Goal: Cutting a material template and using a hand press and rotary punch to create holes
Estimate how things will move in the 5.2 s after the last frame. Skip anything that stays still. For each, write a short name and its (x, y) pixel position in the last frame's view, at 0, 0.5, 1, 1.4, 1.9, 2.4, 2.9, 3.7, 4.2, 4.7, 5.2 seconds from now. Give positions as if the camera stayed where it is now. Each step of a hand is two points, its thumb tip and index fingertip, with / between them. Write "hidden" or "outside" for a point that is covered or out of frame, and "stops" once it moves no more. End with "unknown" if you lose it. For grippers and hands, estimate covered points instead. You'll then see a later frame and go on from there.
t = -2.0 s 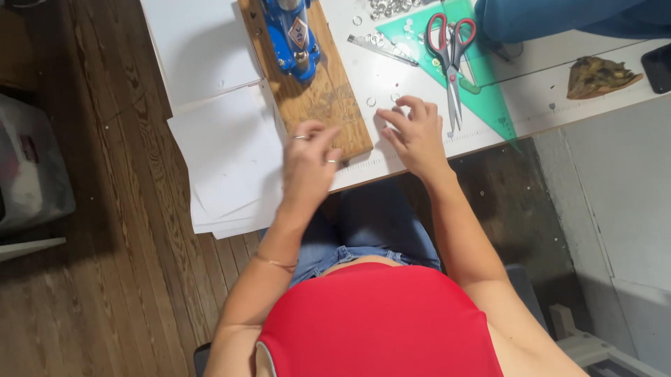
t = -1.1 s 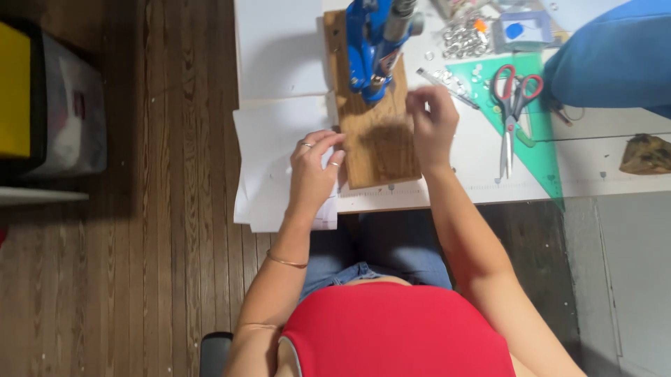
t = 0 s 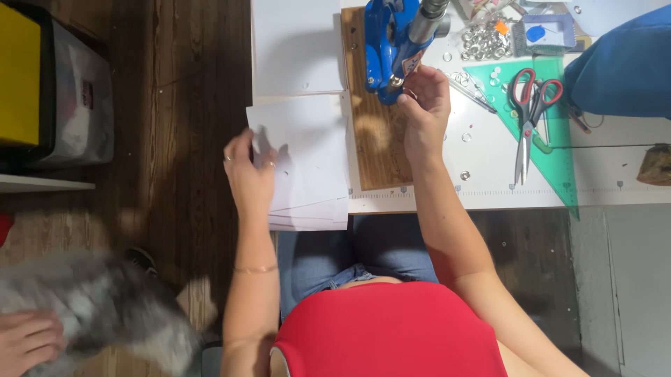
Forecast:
white paper template with two holes: (302, 152) (306, 148) (300, 139) (356, 129) (356, 121) (375, 68) (376, 70) (384, 85) (384, 85) (380, 81) (372, 73)
thin metal washer ring: (444, 133) (444, 133) (444, 133) (444, 133) (444, 133) (444, 133) (444, 133) (444, 133) (438, 191) (431, 155) (409, 79)
left hand: (274, 148)/(259, 134) (270, 126)/(245, 103) (254, 102)/(251, 110) (336, 120)/(306, 90) (335, 151)/(300, 115) (354, 97)/(351, 56) (352, 100)/(355, 53) (332, 140)/(315, 109) (352, 141)/(329, 115) (352, 107)/(349, 79) (345, 99)/(351, 64)
right hand: (401, 94)/(421, 70) (399, 107)/(411, 90) (405, 120)/(392, 113) (361, 166)/(361, 126) (374, 124)/(379, 82) (426, 71)/(436, 66) (414, 84)/(418, 66) (477, 159)/(470, 139) (439, 214)/(444, 195) (433, 157)/(436, 158) (414, 78)/(412, 69)

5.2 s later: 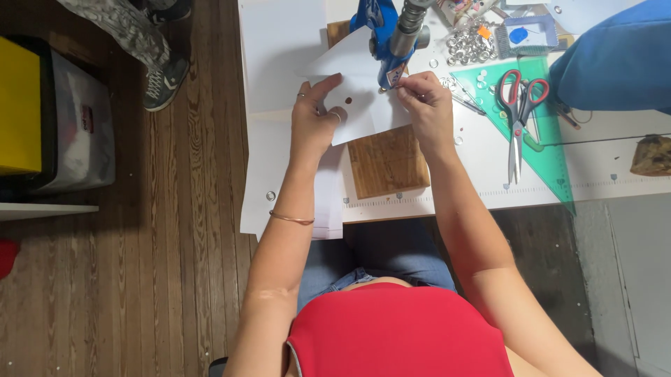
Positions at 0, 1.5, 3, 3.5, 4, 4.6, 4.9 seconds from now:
white paper template with two holes: (359, 86) (351, 71) (363, 72) (359, 69) (363, 72) (366, 56) (363, 56)
blue hand press with lever: (390, 37) (390, 37) hidden hidden hidden outside outside
left hand: (334, 113)/(338, 78) (377, 96)/(382, 91) (378, 93)/(378, 77) (380, 93)/(378, 77) (380, 100)/(380, 87) (385, 91)/(385, 82) (385, 93)/(384, 81)
right hand: (399, 88)/(396, 80) (385, 96)/(389, 86) unknown

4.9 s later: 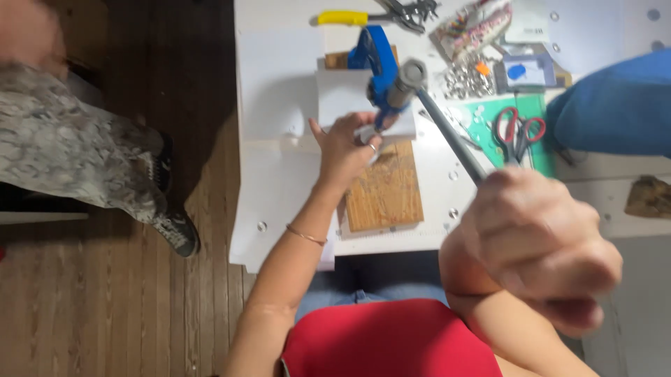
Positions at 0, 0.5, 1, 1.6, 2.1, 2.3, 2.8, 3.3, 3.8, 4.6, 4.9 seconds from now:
white paper template with two holes: (356, 103) (351, 103) (352, 128) (361, 156) (375, 163) (372, 163) (346, 174) (304, 190) (306, 186) (307, 179) (312, 179)
blue hand press with lever: (388, 75) (381, 85) (381, 120) stops
small metal eyelet: (454, 213) (454, 213) (454, 213) (454, 213) (454, 213) (454, 213) (454, 213) (446, 233) (420, 146) hidden hidden
left hand: (377, 140)/(377, 128) (374, 142)/(374, 129) (337, 141)/(325, 115) (334, 182)/(336, 142) (348, 204)/(347, 155) (346, 206)/(343, 157) (310, 211)/(303, 166) (281, 221)/(266, 178) (283, 218)/(271, 179) (284, 214)/(274, 175) (286, 212)/(276, 176)
right hand: (591, 314)/(521, 277) (429, 83)/(433, 43) (386, 135)/(395, 117) (397, 173)/(407, 136) (420, 168)/(413, 162) (415, 168)/(410, 174) (459, 249)/(474, 231) (435, 259)/(445, 245) (418, 158)/(424, 159) (419, 176)/(414, 166) (465, 215)/(460, 207)

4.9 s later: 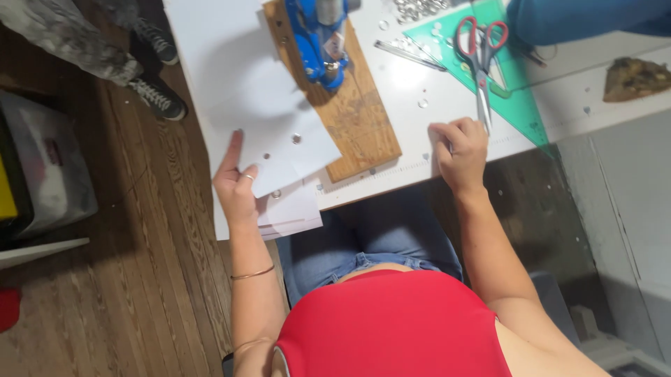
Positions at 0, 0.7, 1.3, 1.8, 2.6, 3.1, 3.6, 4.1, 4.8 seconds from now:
white paper template with two holes: (275, 131) (245, 138) (309, 100) (334, 126) (304, 120) (338, 168) (366, 144) (350, 72) (357, 57)
thin metal washer ring: (423, 104) (412, 180) (411, 124) stops
left hand: (256, 170)/(236, 135) (242, 173)/(217, 142) (337, 155)/(333, 108) (291, 152)/(273, 130) (294, 153)/(274, 136) (275, 158)/(263, 147) (328, 160)/(306, 116) (316, 80)/(301, 44) (331, 76)/(330, 53)
right hand: (439, 134)/(433, 127) (406, 183)/(411, 181) (417, 112)/(409, 107) (390, 133)/(394, 108) (387, 143)/(360, 114) (362, 171)/(345, 149) (391, 143)/(382, 127) (369, 61)/(370, 41) (411, 47)/(410, 27)

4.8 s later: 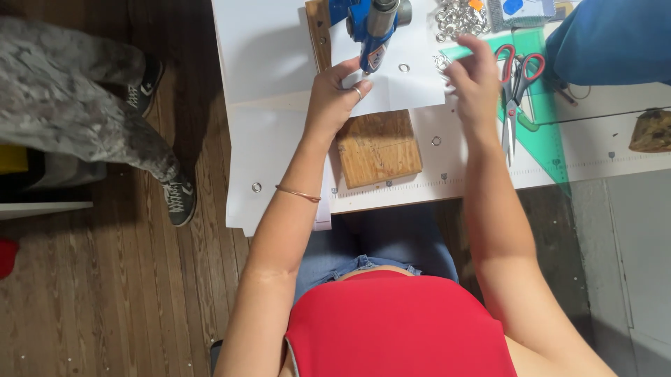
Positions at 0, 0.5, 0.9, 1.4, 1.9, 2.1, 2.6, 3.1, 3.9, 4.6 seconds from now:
white paper template with two holes: (396, 68) (394, 72) (398, 71) (390, 57) (375, 63) (375, 63) (385, 72) (377, 66) (371, 69) (372, 74)
thin metal washer ring: (436, 140) (438, 145) (445, 202) (374, 78) (365, 77) (367, 78) hidden hidden hidden hidden
left hand: (367, 83)/(369, 59) (369, 82)/(368, 60) (367, 83)/(371, 59) (368, 84)/(372, 63) (362, 81)/(370, 62) (364, 79)/(365, 71) (364, 80)/(362, 80) (363, 80)/(365, 69) (362, 86)/(363, 67) (361, 84)/(364, 77)
right hand: (451, 66)/(453, 46) (444, 163)/(441, 147) (447, 197)/(444, 200) (380, 78)/(389, 68) (370, 76)/(371, 73) (369, 78)/(371, 69) (404, 90)/(411, 69) (372, 78)/(373, 65) (368, 66)/(372, 71) (372, 79)/(376, 69)

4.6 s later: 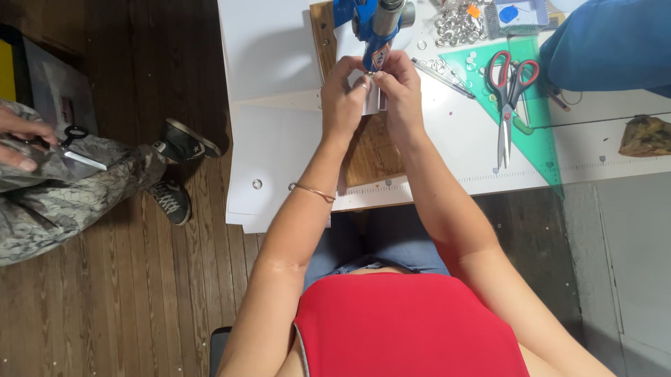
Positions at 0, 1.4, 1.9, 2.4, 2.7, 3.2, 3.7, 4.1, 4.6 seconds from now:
white paper template with two holes: (375, 68) (387, 62) (386, 58) (390, 65) (398, 67) (400, 65) (399, 61) (392, 70) (391, 67)
blue hand press with lever: (375, 25) hidden hidden hidden outside outside outside (387, 2) (383, 19)
left hand: (365, 78)/(368, 71) (362, 71)/(370, 56) (365, 70)/(370, 53) (367, 75)/(374, 56) (371, 73)/(379, 56) (375, 72)/(382, 49) (375, 74)/(373, 52) (372, 73)/(368, 39) (368, 76)/(369, 52)

